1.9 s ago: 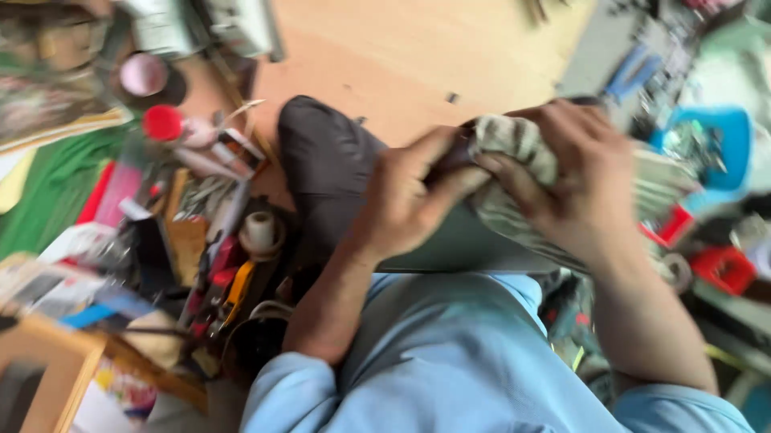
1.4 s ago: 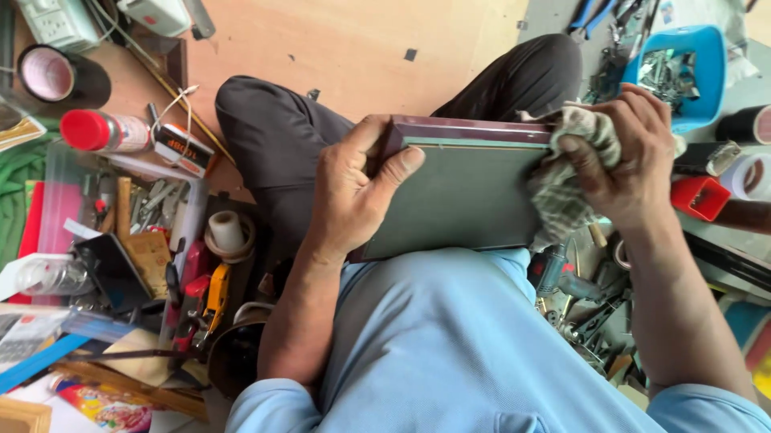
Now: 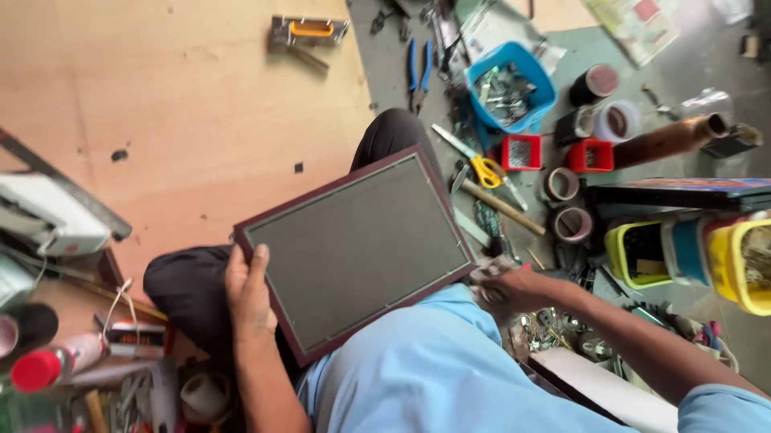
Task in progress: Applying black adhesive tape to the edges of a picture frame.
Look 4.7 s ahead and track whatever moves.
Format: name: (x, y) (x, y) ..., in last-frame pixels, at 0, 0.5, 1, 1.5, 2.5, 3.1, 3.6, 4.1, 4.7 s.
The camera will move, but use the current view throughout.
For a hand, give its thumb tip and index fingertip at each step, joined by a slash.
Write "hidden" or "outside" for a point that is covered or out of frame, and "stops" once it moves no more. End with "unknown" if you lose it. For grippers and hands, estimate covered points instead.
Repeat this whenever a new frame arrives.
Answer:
maroon picture frame: (355, 253) (331, 239) (301, 242) (302, 237) (300, 228) (315, 239) (327, 240) (330, 248) (307, 249)
left hand: (263, 243)/(259, 223) (183, 263)/(169, 258) outside outside outside outside (60, 332)/outside (84, 270)/(14, 249) (151, 216)/(85, 192)
right hand: (492, 306)/(483, 283) (388, 248)/(388, 220) (352, 260)/(355, 223) (355, 259)/(358, 222) (357, 249)/(355, 213) (360, 252)/(360, 217) (388, 244)/(396, 207) (402, 242)/(415, 198) (371, 221)/(374, 181)

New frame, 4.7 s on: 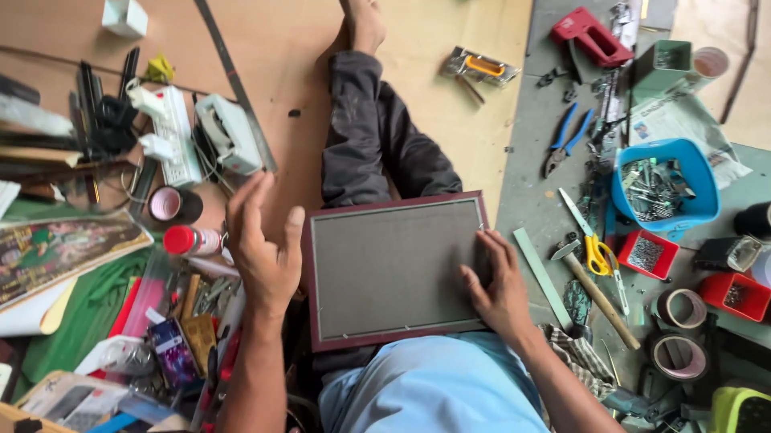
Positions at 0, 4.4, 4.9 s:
maroon picture frame: (398, 269) (415, 221) (415, 221)
left hand: (296, 208)/(265, 177) (301, 293)/(283, 280) (261, 205)/(234, 186)

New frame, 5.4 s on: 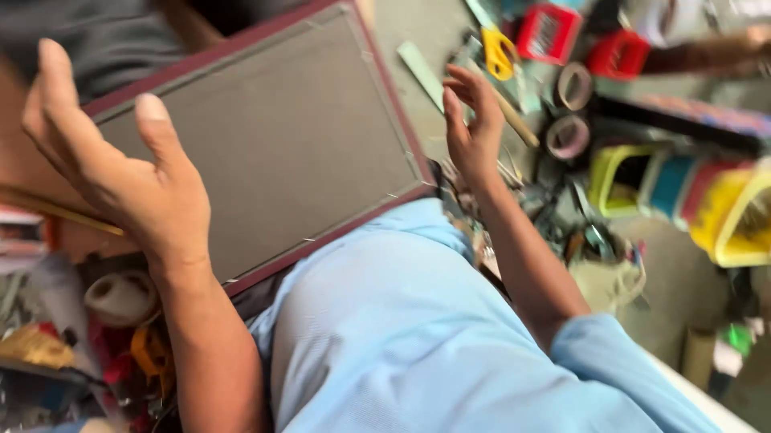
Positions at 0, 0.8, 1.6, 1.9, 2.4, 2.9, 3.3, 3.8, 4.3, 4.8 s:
maroon picture frame: (259, 150) (280, 118) (219, 199) stops
black adhesive tape roll: (567, 136) (593, 118) (406, 158) (366, 180) (384, 211) (359, 210) (344, 202) (336, 198) (340, 198) (347, 211)
left hand: (146, 112)/(59, 66) (281, 97)/(222, 53) (333, 179)/(350, 145) (385, 196)/(378, 183) (359, 226)/(384, 204) (374, 234)/(377, 207) (382, 227)/(375, 199) (350, 245)/(355, 209) (371, 245)/(367, 198) (316, 251)/(345, 223)
right hand: (451, 89)/(454, 68) (566, 135)/(580, 130) (470, 98)/(457, 134) (410, 112)/(385, 122) (403, 86)/(391, 144) (368, 114)/(368, 151) (348, 143)/(356, 163) (372, 141)/(354, 111) (377, 208)/(361, 140) (397, 138)/(317, 161)

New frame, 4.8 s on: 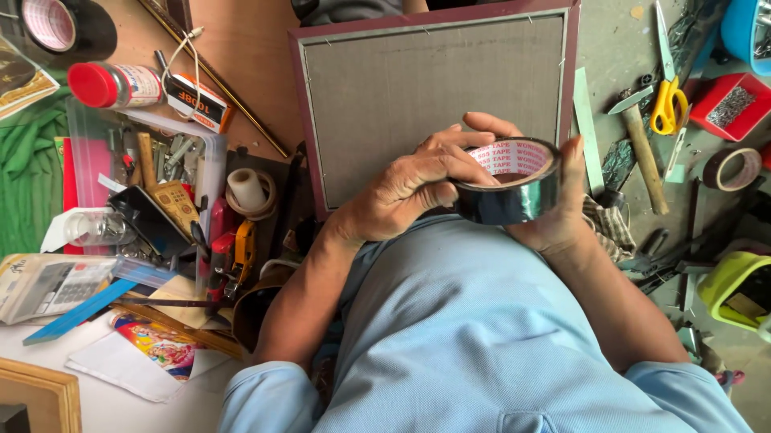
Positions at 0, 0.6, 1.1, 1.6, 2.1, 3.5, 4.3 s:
black adhesive tape roll: (508, 180) (489, 172) (497, 189) (477, 178) (485, 189) (482, 182) (446, 136)
left hand: (455, 203)/(488, 191) (469, 199)/(490, 179) (443, 197)/(472, 199) (475, 206)/(491, 175) (449, 218)/(474, 203) (456, 222)/(475, 180) (464, 193)/(453, 167)
right hand: (590, 134)/(474, 124) (543, 145)/(504, 138) (573, 160)/(477, 131) (535, 147)/(496, 152) (552, 146)/(490, 142) (520, 155)/(504, 154) (532, 155)/(542, 130)

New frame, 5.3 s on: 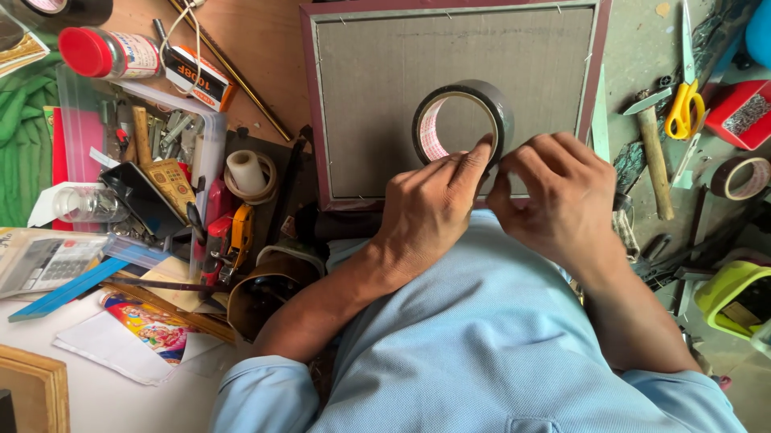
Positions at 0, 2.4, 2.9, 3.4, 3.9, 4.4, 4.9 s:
maroon picture frame: (453, 102) (453, 102) (474, 103) (450, 108) (454, 125) (450, 148) (461, 152)
black adhesive tape roll: (463, 126) (769, 109) (726, 83) (647, 57) (668, 57) stops
left hand: (468, 169)/(482, 137) (308, 63)/(308, 69) (304, 63)/(307, 73) (297, 63)/(301, 70) (302, 57)/(307, 63) (304, 60)/(311, 65) (307, 66)/(314, 68)
right hand: (509, 172)/(515, 163) (721, 108)/(746, 91) (689, 76)/(708, 73) (582, 80)/(649, 15) (350, 148)/(385, 46) (324, 166)/(308, 89) (326, 148)/(323, 68)

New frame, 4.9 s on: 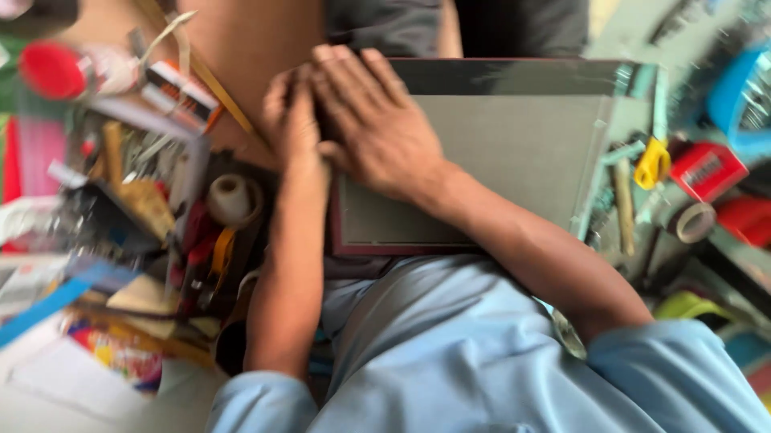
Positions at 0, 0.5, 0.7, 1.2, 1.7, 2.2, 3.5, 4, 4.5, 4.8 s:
maroon picture frame: (470, 159) (453, 154) (462, 147) (467, 138) (471, 147) (462, 144) (478, 147) (485, 147) stops
slim silver utility knife: hidden (712, 192) (712, 192) (712, 192) (692, 180) (563, 125) (342, 125) (419, 124) (496, 175) (496, 175)
small black tape scrap: hidden hidden hidden hidden hidden hidden hidden (324, 89) (457, 121) (536, 163)
left hand: (302, 67)/(308, 70) (313, 59)/(317, 67) (315, 59)/(322, 74) (314, 65)/(316, 75) (308, 67)/(296, 56) (315, 59)/(313, 47) (306, 68)/(311, 68) (311, 88)/(311, 83) (455, 108)/(457, 93) (543, 148)/(554, 97)
right hand: (322, 151)/(322, 69) (532, 107)/(627, 35) (552, 106)/(649, 43) (702, 194)/(711, 185) (669, 191)/(670, 191) (642, 107)/(606, 79) (336, 125)/(317, 85) (407, 138)/(398, 105) (502, 221)/(518, 133) (541, 171)/(543, 157)

